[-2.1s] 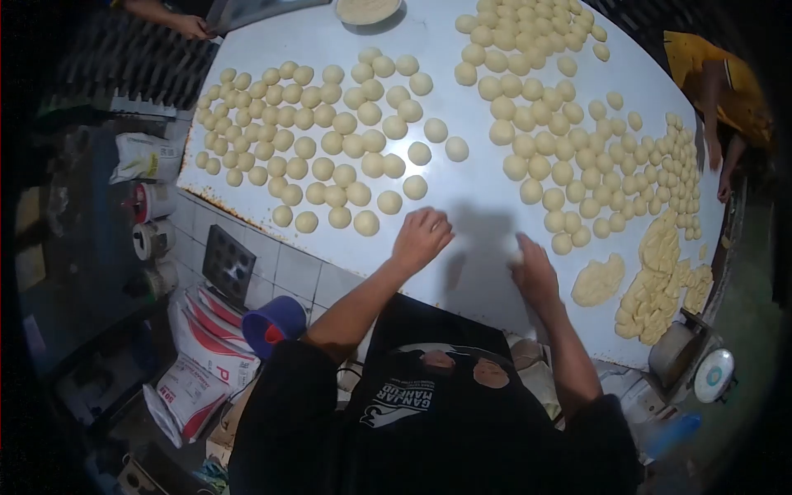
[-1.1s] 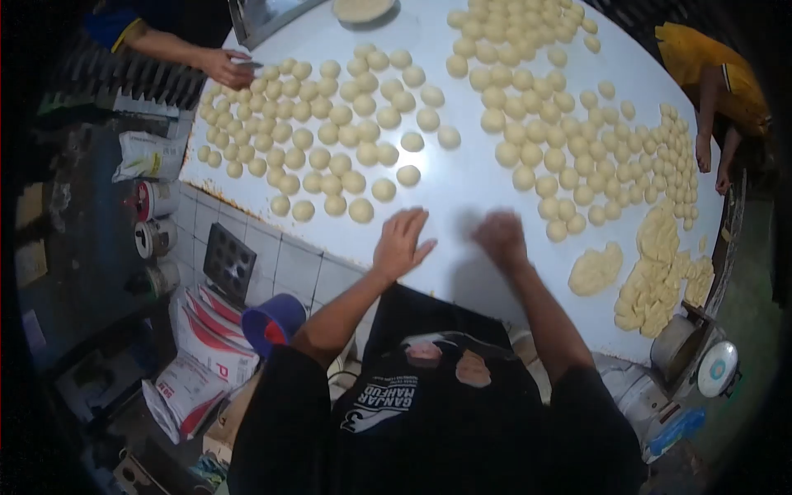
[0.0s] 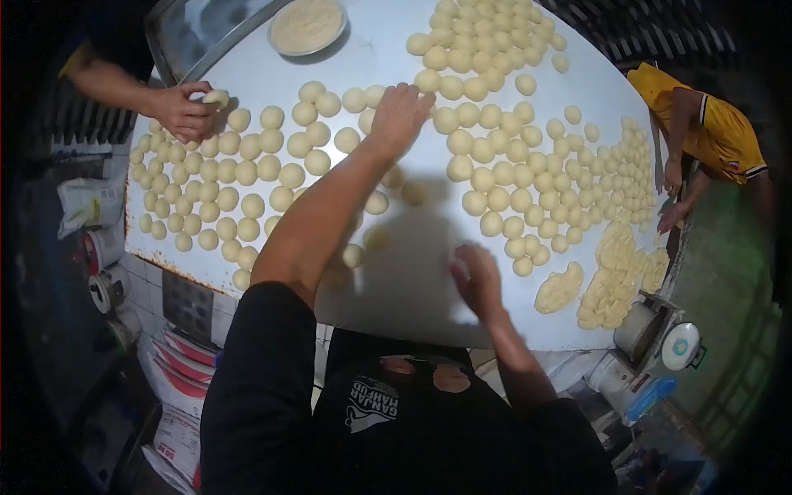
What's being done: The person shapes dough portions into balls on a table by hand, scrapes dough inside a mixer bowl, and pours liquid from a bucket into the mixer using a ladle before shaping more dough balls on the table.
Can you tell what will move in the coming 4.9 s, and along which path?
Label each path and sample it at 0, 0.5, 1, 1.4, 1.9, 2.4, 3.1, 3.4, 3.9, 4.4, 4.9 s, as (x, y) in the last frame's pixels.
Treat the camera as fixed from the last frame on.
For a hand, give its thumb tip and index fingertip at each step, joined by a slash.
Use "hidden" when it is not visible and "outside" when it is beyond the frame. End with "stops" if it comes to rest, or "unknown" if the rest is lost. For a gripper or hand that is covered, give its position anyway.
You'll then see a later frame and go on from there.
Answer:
left hand: (425, 113)/(428, 99) (423, 309)/(430, 289) (436, 303)/(434, 298) (427, 320)/(423, 313) (434, 277)/(426, 272) (421, 308)/(419, 304) (404, 225)/(404, 206) (490, 226)/(492, 213) (419, 299)/(413, 284) (433, 307)/(433, 300) (424, 277)/(422, 273)
right hand: (452, 267)/(458, 254) (423, 101)/(422, 93) (440, 297)/(448, 291) (444, 299)/(455, 296) (451, 275)/(461, 273) (465, 305)/(472, 294) (439, 282)/(442, 266) (476, 316)/(481, 314) (473, 312)/(487, 298) (434, 286)/(442, 282) (466, 277)/(476, 276)

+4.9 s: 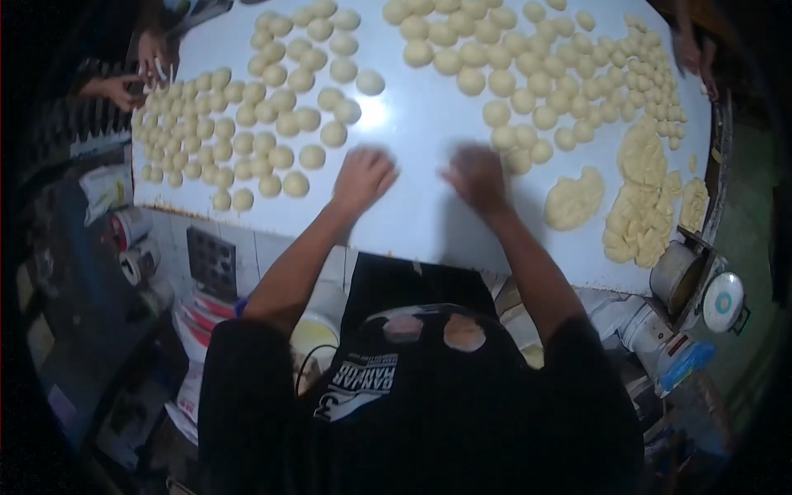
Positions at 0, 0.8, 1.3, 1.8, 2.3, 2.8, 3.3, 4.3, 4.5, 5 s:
round dough ball: hidden (389, 66) (373, 58) (359, 52) stops
round dough ball: hidden hidden (426, 61) (435, 211) (443, 200) (451, 190) (459, 181) (367, 33) stops
left hand: (393, 174)/(389, 168) (396, 208)/(389, 190) outside (399, 183)/(391, 171) (425, 181)/(418, 174) (396, 214)/(389, 207) (425, 184)/(419, 178) (411, 208)/(407, 163) (374, 216)/(366, 176) (383, 204)/(370, 173)
right hand: (446, 175)/(457, 171) (361, 71)/(372, 39) (408, 66)/(414, 54) (417, 217)/(430, 207) (433, 176)/(445, 171) (441, 189)/(451, 188) (437, 171)/(454, 172) (393, 137)/(399, 127) (409, 156)/(416, 151) (427, 172)/(431, 157)

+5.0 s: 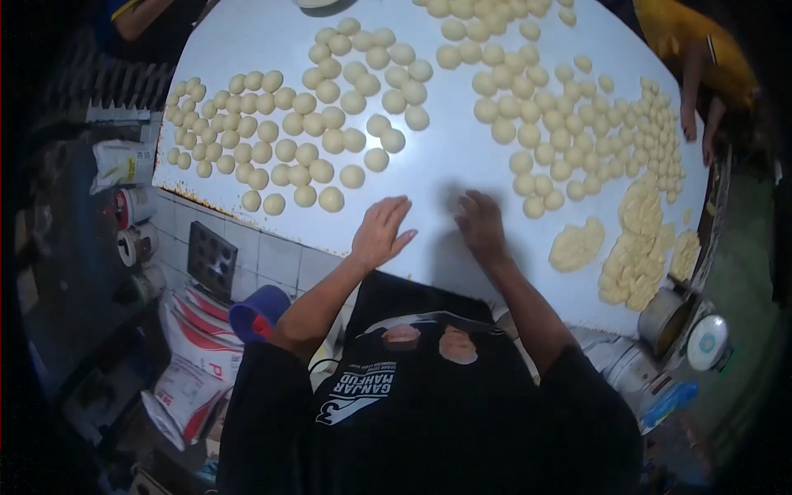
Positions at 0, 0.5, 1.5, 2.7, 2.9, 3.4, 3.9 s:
round dough ball: hidden hidden hidden hidden (494, 236) (454, 114) hidden
round dough ball: hidden hidden hidden hidden (402, 221) (397, 153) hidden
left hand: (414, 230)/(407, 200) (441, 73)/(438, 47) (447, 234)/(443, 230) (439, 196)/(433, 188) (425, 222)/(422, 216) (404, 163)/(403, 139) (382, 27)/outside
right hand: (456, 207)/(462, 194) (461, 30)/(463, 26) (450, 216)/(465, 212) (464, 197)/(475, 198) (471, 226)/(479, 227) (453, 124)/(455, 87) (440, 106)/(444, 91)

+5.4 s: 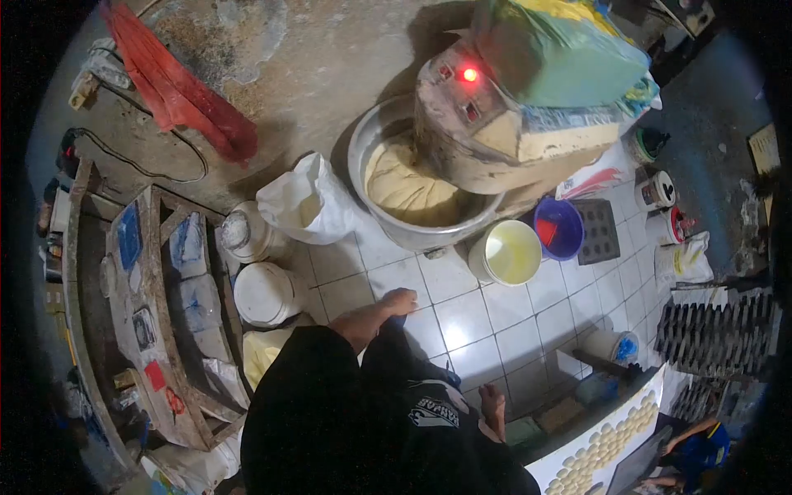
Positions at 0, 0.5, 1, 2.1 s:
red plastic dough scraper: (156, 375) (156, 375) (156, 375) (307, 235)
left hand: (417, 308)/(414, 303) (405, 303)/(403, 299) (211, 384)/(180, 389) (271, 274)/(279, 267)
right hand: (478, 389)/(482, 388) (475, 376)/(478, 373) (440, 297)/(444, 295) (300, 263)/(298, 262)

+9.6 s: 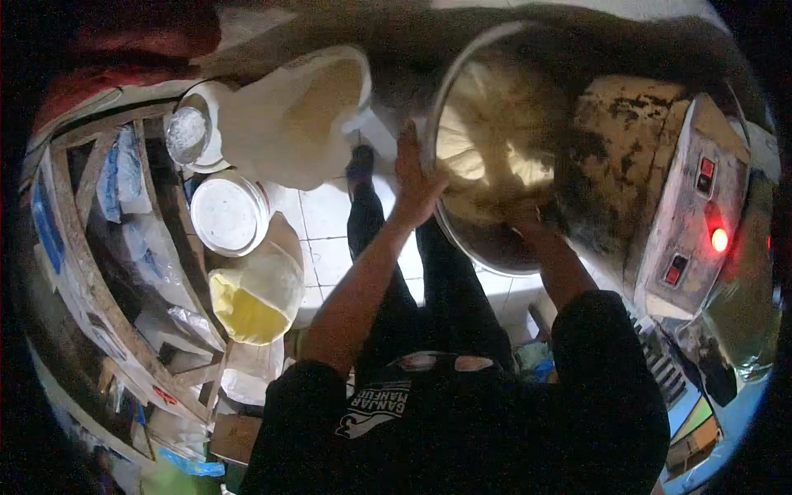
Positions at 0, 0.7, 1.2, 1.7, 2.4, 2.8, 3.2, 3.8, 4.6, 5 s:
large mass of dough: (495, 139) (496, 130) (486, 133) (491, 136) (486, 134) (487, 132) (491, 127) (496, 120) (481, 133) (477, 130)
left hand: (447, 168)/(410, 125) (447, 171)/(417, 128) (448, 168)/(412, 119) (448, 164)/(423, 115) (447, 176)/(424, 133) (443, 172)/(421, 130) (445, 171)/(421, 131) (446, 170)/(437, 142) (428, 160)/(417, 132) (426, 164)/(419, 142)
right hand: (500, 209)/(505, 200) (446, 193)/(453, 187) (482, 210)/(490, 205) (501, 214)/(513, 208) (479, 205)/(485, 207) (477, 209)/(484, 210) (486, 200)/(493, 199) (441, 190)/(448, 183) (458, 197)/(460, 202) (457, 201)/(459, 204)

